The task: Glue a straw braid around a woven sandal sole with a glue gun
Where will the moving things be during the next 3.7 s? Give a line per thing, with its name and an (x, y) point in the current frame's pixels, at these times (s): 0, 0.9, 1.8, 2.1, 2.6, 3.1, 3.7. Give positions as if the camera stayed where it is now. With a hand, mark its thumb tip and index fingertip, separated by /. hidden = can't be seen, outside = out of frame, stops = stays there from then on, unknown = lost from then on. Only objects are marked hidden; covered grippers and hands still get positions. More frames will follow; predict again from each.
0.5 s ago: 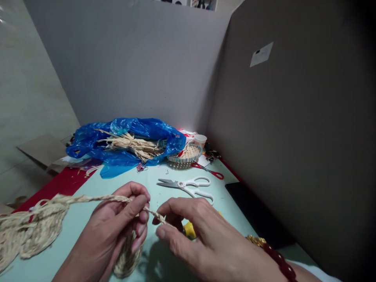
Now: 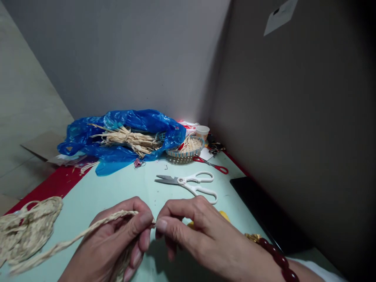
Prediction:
straw braid: (120, 215) (149, 225) (138, 210) (143, 220) (142, 212) (145, 216) (144, 212)
left hand: (158, 208)/(148, 234) (162, 209)/(149, 234) (154, 201)/(146, 223) (147, 193)/(153, 209) (143, 195)/(141, 188) (156, 210)/(159, 221) (144, 200)/(147, 201)
right hand: (158, 223)/(166, 253) (152, 226)/(160, 262) (151, 273)/(136, 267) (149, 268)/(142, 264) (155, 234)/(160, 242) (157, 231)/(160, 244) (160, 225)/(160, 229)

